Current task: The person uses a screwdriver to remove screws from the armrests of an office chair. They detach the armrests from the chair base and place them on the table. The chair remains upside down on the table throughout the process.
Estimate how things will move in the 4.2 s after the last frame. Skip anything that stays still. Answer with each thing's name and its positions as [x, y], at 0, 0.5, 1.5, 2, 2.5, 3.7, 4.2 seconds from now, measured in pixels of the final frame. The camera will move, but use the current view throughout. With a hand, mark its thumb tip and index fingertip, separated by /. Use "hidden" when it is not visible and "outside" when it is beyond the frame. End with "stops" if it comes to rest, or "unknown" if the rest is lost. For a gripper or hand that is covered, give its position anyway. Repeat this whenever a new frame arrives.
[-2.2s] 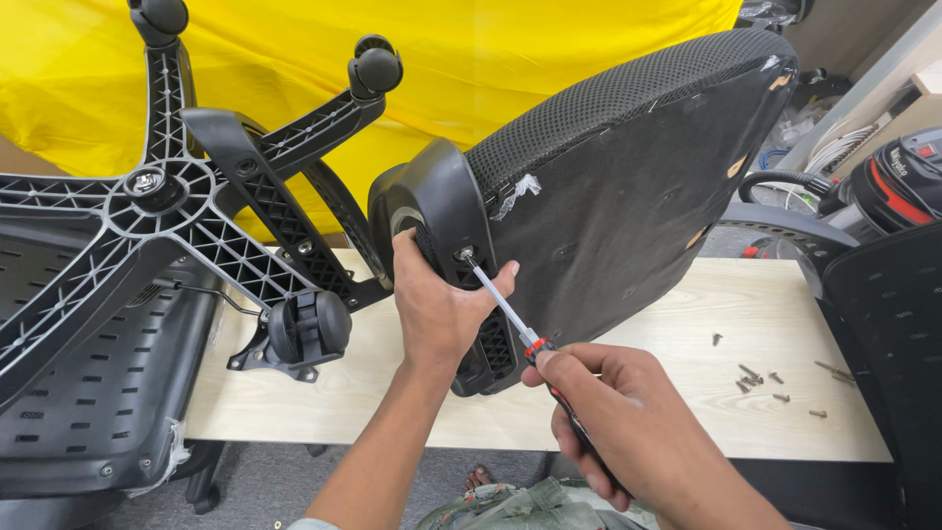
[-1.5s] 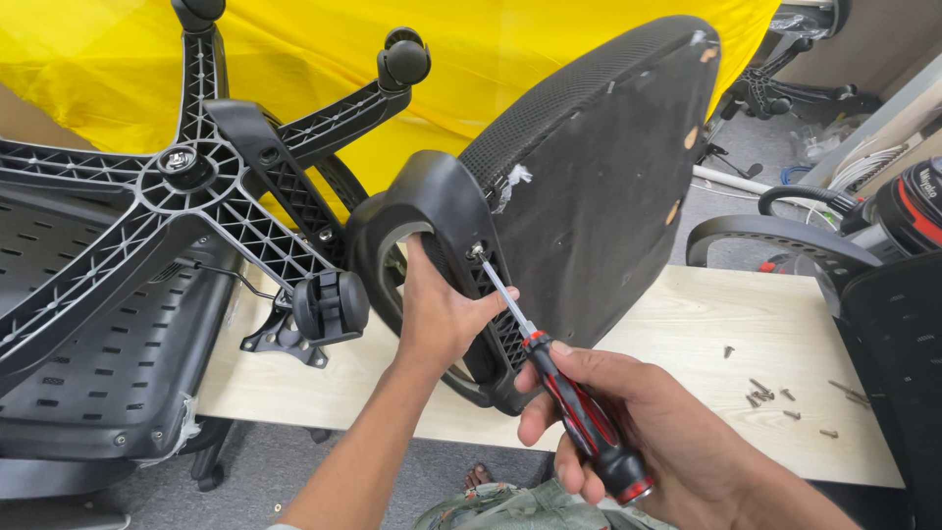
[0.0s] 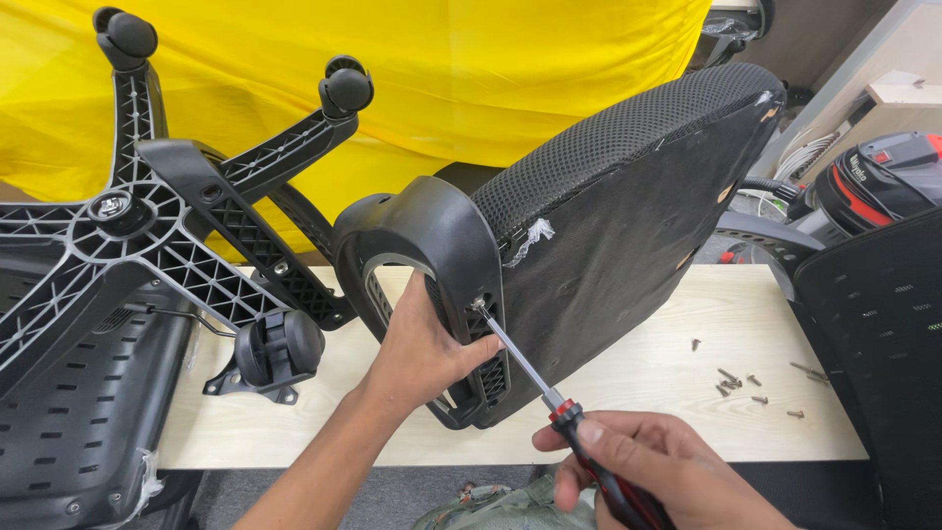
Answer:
red and black screwdriver: [571, 421] [569, 414] [574, 455] [568, 464] [561, 449] [578, 440] [585, 438]
black plastic loop armrest: [431, 291] [439, 296] [427, 314] [417, 324] [419, 322] [432, 318] [436, 318]
black mesh seat cushion: [618, 224] [615, 233] [604, 264] [596, 271] [605, 273] stops
silver screw with washer: [480, 303] [486, 296] [481, 351] [474, 362] [482, 350] [491, 341] [494, 336]
left hand: [501, 346]/[457, 251] [508, 341]/[453, 247] [503, 359]/[436, 270] [497, 375]/[434, 285] [500, 376]/[462, 306] [509, 366]/[472, 306] [513, 367]/[474, 300]
right hand: [593, 421]/[555, 445] [592, 408]/[545, 446] [598, 454]/[541, 468] [598, 467]/[539, 481] [569, 498]/[580, 475] [581, 479]/[576, 419] [590, 452]/[586, 472]

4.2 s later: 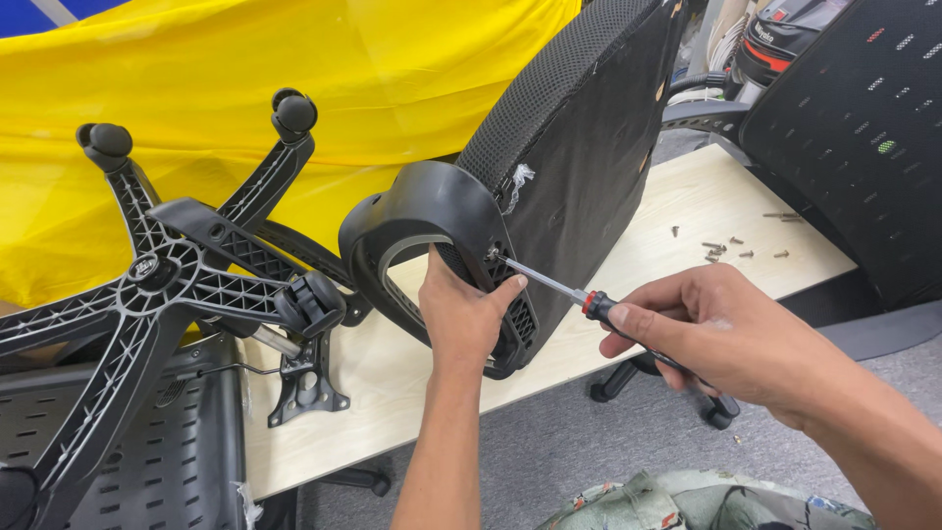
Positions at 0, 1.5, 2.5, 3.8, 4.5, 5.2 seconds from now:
right hand: [610, 315]/[616, 340] [615, 319]/[619, 294] [644, 327]/[628, 302] [652, 299]/[636, 314] [634, 308]/[631, 312] [641, 319]/[637, 292]

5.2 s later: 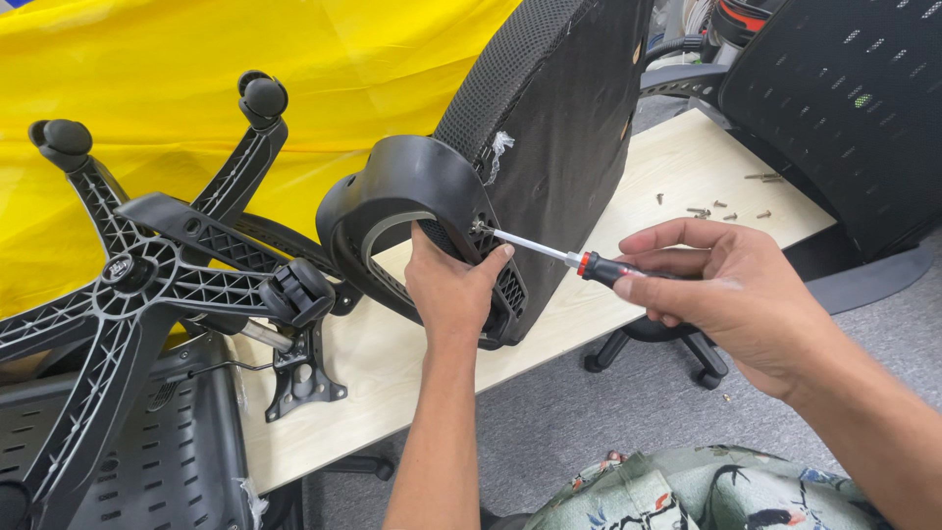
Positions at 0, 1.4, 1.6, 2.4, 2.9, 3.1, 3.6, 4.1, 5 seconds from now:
red and black screwdriver: [596, 268] [601, 261] [607, 264] [610, 270] [606, 271] [605, 266] [604, 273] [609, 282] [610, 283]
right hand: [629, 285]/[624, 258] [621, 296]/[616, 257] [625, 271]/[622, 260] [624, 267]/[618, 280] [610, 289]/[617, 285] [612, 291]/[612, 269] [614, 296]/[621, 303] [625, 258]/[598, 302] [613, 259]/[572, 260]

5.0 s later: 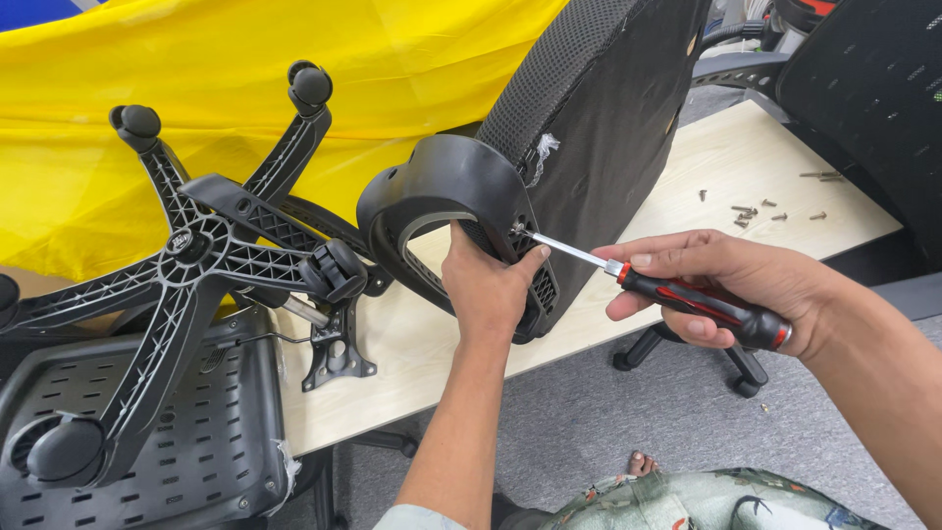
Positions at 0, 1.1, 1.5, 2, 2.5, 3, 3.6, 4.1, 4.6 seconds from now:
red and black screwdriver: [640, 283] [646, 294] [676, 271] [661, 268] [647, 264] [653, 289] [657, 284] [658, 280] [642, 265]
black mesh seat cushion: [592, 130] [595, 137] [598, 139] [601, 143] stops
right hand: [645, 259]/[603, 258] [639, 271]/[623, 292] [680, 260]/[617, 244] [656, 251]/[612, 252] [629, 289]/[608, 257] [654, 287]/[610, 273] [658, 255]/[631, 289] [627, 255]/[626, 290] [618, 285]/[632, 265]

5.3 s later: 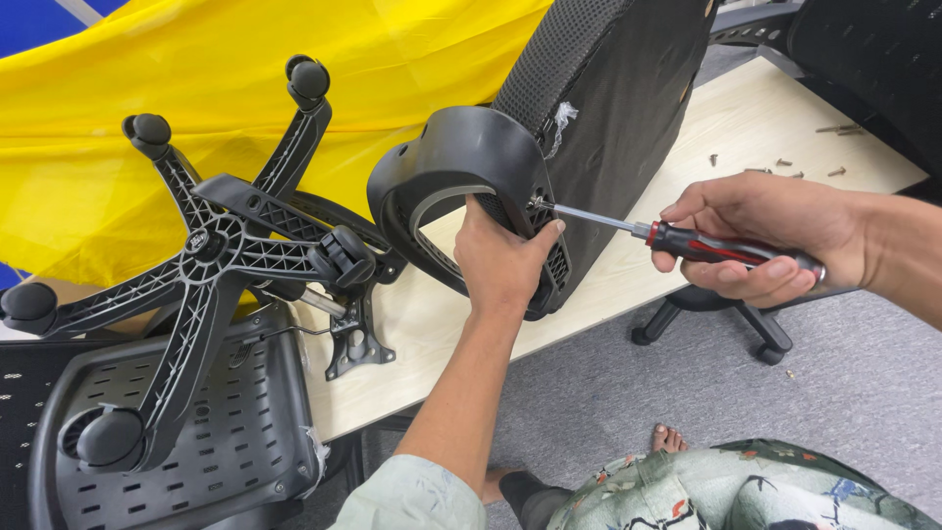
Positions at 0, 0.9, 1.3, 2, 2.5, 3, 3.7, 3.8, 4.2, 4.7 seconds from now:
red and black screwdriver: [668, 238] [667, 235] [662, 227] [659, 247] [661, 259] [655, 243] [648, 235] [649, 233] [633, 239] [621, 224]
black plastic loop armrest: [471, 208] [475, 205] [478, 206] [504, 211] [472, 203] [475, 202] [474, 206] [472, 207] [467, 209] [471, 221]
black mesh seat cushion: [603, 109] [602, 106] [599, 102] [601, 98] [597, 98] [594, 99] [581, 105] [580, 104] [577, 104] [583, 114]
silver screw with washer: [536, 202] [533, 195] [530, 195] [532, 192] [535, 201] [531, 193] [521, 187] [521, 187] [512, 187] [508, 195]
left hand: [561, 227]/[506, 197] [561, 225]/[504, 195] [562, 221]/[506, 192] [570, 230]/[482, 189] [560, 219]/[504, 185] [559, 215]/[513, 187] [553, 213]/[497, 181] [553, 211]/[496, 180] [547, 215]/[489, 183] [540, 223]/[485, 188]
right hand: [670, 216]/[669, 268] [670, 212]/[653, 261] [645, 233]/[657, 247] [669, 228]/[638, 263] [676, 249]/[643, 286] [642, 255]/[654, 275] [655, 227]/[660, 262] [660, 215]/[650, 259] [671, 232]/[631, 262] [667, 203]/[641, 231]

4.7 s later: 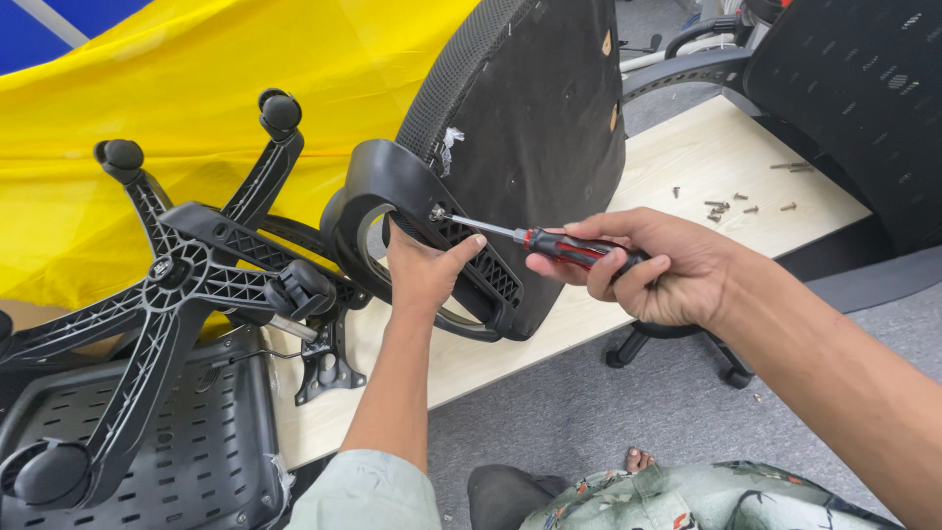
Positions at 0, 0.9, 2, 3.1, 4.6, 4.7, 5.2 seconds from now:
red and black screwdriver: [540, 241] [526, 245] [549, 252] [555, 249] [566, 237] [564, 235] [562, 227]
black mesh seat cushion: [518, 144] [514, 159] [530, 161] [507, 112] stops
silver screw with washer: [439, 213] [434, 226] [451, 233] [445, 214] stops
right hand: [579, 223]/[558, 248] [539, 262]/[535, 223] [561, 257]/[571, 249] [586, 227]/[558, 265] [574, 230]/[553, 244] [569, 238]/[559, 238] [576, 240]/[586, 236]

